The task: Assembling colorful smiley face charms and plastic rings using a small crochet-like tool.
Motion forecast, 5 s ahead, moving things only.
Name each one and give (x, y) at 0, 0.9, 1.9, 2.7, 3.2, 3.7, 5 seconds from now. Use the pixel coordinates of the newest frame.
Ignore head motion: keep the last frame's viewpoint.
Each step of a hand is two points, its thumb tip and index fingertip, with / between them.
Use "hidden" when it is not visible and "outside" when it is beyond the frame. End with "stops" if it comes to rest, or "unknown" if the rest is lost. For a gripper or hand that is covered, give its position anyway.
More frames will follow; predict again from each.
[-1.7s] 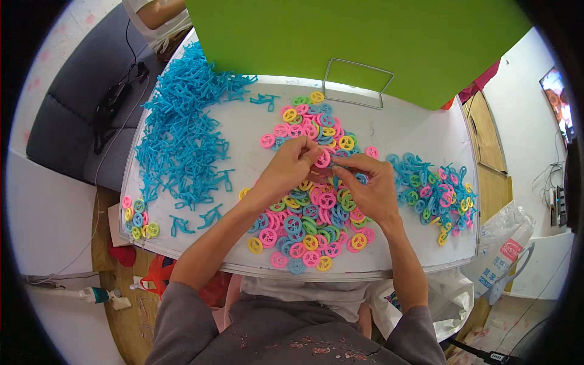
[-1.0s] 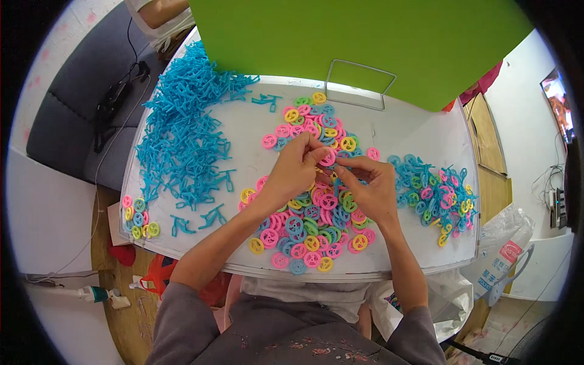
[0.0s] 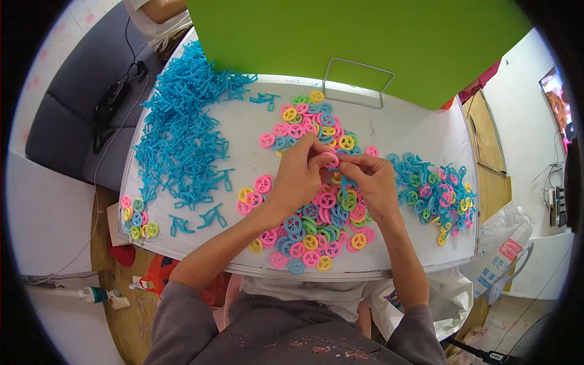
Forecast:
blue plastic toy bike frame: (343, 173) (346, 157) (336, 160) (353, 153) (343, 160) (345, 158) (351, 156)
pink plastic wheel: (330, 161) (334, 151) (327, 147) (372, 167) (370, 170) hidden hidden
pink plastic wheel: hidden hidden hidden (313, 130) (322, 150) (325, 153) (333, 157)
left hand: (327, 151)/(326, 154) (330, 149)/(334, 148) (322, 138)/(327, 142) (313, 133)/(308, 126) (325, 148)/(324, 145) (326, 150)/(326, 147) (322, 155)/(328, 154)
right hand: (340, 166)/(336, 158) (343, 160)/(346, 151) (344, 170)/(338, 153) (351, 159)/(352, 149) (349, 165)/(347, 155) (343, 164)/(344, 157) (348, 162)/(346, 156)

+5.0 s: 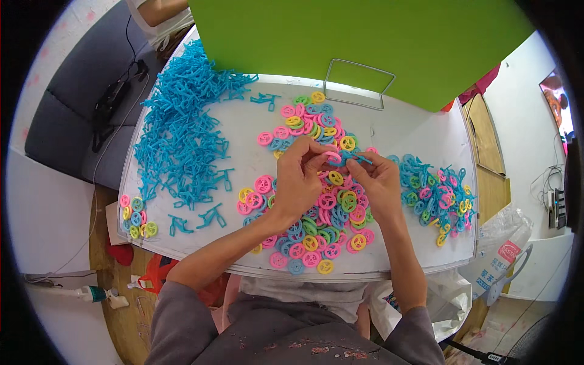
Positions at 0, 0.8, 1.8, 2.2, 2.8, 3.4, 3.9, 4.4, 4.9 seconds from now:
blue plastic toy bike frame: (351, 157) (350, 156) (422, 179) hidden hidden hidden hidden hidden hidden
pink plastic wheel: (333, 158) (333, 152) (417, 186) hidden hidden hidden hidden hidden hidden
blue plastic toy bike frame: hidden hidden hidden (236, 122) (324, 159) (324, 171) (319, 191) (334, 165) (357, 157)
left hand: (322, 155)/(328, 155) (322, 149)/(330, 143) (223, 144)/(222, 135) (237, 114)/(235, 109) (325, 143)/(327, 143) (322, 146)/(323, 143) (252, 127)/(252, 117) (294, 159)/(293, 145) (326, 157)/(330, 150)
right hand: (348, 162)/(346, 157) (349, 162)/(352, 157) (419, 174)/(421, 171) (387, 150)/(390, 146) (332, 176)/(337, 150) (337, 166)/(339, 153) (324, 199)/(325, 184) (340, 171)/(340, 159) (350, 157)/(352, 150)

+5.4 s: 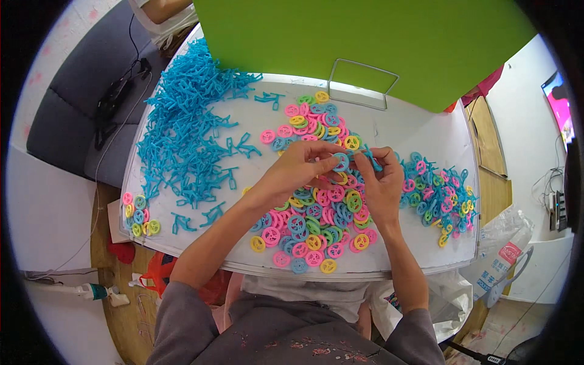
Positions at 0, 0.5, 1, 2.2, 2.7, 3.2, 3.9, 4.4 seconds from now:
blue plastic toy bike frame: (367, 156) (359, 156) (362, 156) (351, 158) (357, 160) (355, 160) (353, 162) (344, 170)
left hand: (340, 159)/(344, 153) (335, 154)/(342, 147) (340, 158)/(346, 150) (328, 159)/(330, 155) (336, 154)/(343, 143) (333, 157)/(340, 145) (330, 157)/(339, 148) (333, 154)/(335, 152)
right hand: (358, 156)/(363, 154) (357, 157)/(353, 150) (356, 161)/(360, 140) (344, 162)/(343, 157) (354, 162)/(359, 152) (349, 161)/(351, 161) (346, 165)/(352, 157) (355, 171)/(352, 155)

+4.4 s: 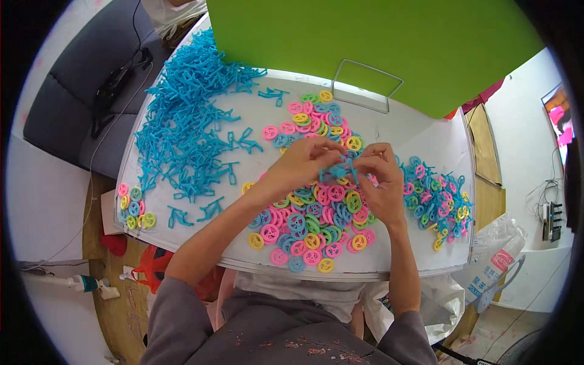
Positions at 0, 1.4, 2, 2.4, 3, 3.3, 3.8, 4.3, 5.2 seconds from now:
blue plastic toy bike frame: (345, 170) (354, 163) (353, 153) (360, 159) (358, 159) (360, 160) (360, 160) (402, 152) hidden
light blue plastic wheel: (339, 171) hidden (364, 166) (366, 170) (363, 171) (359, 178) (367, 172) (412, 160) hidden
light blue plastic wheel: hidden (333, 153) (336, 155) (342, 160) (341, 162) (344, 163) (341, 160) (386, 154) hidden
left hand: (335, 153)/(336, 152) (332, 145)/(331, 144) (330, 151)/(335, 147) (331, 157)/(344, 150) (326, 158)/(342, 154) (329, 157)/(344, 152) (331, 156)/(344, 146) (302, 135)/(299, 123) (333, 144)/(328, 141)
right hand: (355, 172)/(354, 156) (347, 169)/(349, 160) (348, 161)/(343, 160) (350, 166)/(349, 163) (351, 165)/(348, 166) (357, 161)/(352, 165) (349, 163)/(350, 162) (396, 147)/(395, 144) (341, 178)/(348, 157)

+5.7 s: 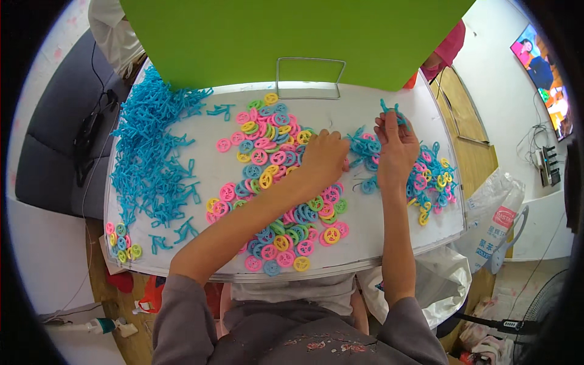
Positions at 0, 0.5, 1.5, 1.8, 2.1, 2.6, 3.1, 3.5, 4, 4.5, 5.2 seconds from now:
blue plastic toy bike frame: (391, 113) (323, 152) (321, 154) (320, 151) (315, 143) (368, 123) (344, 136) (320, 146) (313, 153) (308, 150) (312, 153)
pink plastic wheel: (322, 156) (295, 150) (295, 154) (295, 153) (291, 144) (362, 145) (344, 155) (330, 161) (323, 163) (315, 164) hidden
pink plastic wheel: (332, 143) (332, 143) (332, 143) (332, 143) (327, 142) (317, 140) (306, 138) (295, 147) (291, 151) (288, 149) (297, 148)
left hand: (342, 158)/(342, 150) (292, 143)/(291, 141) (289, 153)/(288, 153) (291, 152)/(290, 147) (296, 147)/(295, 139) (335, 136)/(335, 129) (306, 136)/(302, 135) (292, 143)/(292, 144) (287, 151)/(284, 148) (288, 146)/(287, 142) (291, 149)/(294, 140)
right hand: (394, 113)/(387, 111) (319, 158)/(318, 149) (312, 155)/(309, 155) (310, 157)/(314, 151) (327, 154)/(320, 137) (364, 132)/(363, 117) (335, 140)/(333, 139) (310, 153)/(307, 152) (306, 153)/(301, 160) (306, 157)/(306, 153) (311, 157)/(317, 148)

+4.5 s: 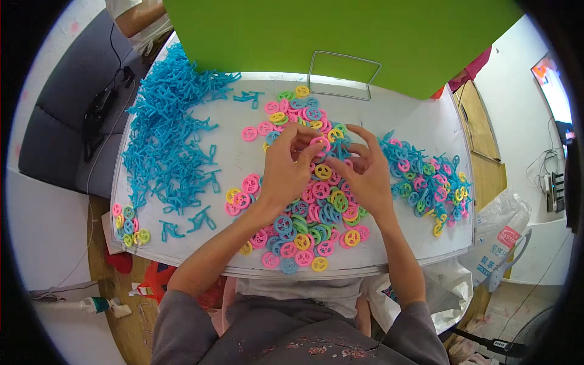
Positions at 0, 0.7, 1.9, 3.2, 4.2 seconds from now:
blue plastic toy bike frame: (339, 149) (343, 153) (338, 169) (339, 160) (359, 143)
pink plastic wheel: (347, 165) hidden (333, 190) hidden (360, 164)
pink plastic wheel: (319, 146) (329, 146) (325, 158) (327, 157) (340, 146)
left hand: (320, 143)/(319, 138) (323, 147)/(326, 137) (319, 153)/(325, 146) (321, 154)/(327, 151) (320, 144)/(321, 131)
right hand: (337, 156)/(336, 152) (342, 157)/(348, 148) (332, 161)/(339, 157) (336, 160)/(341, 153) (362, 149)/(367, 130)

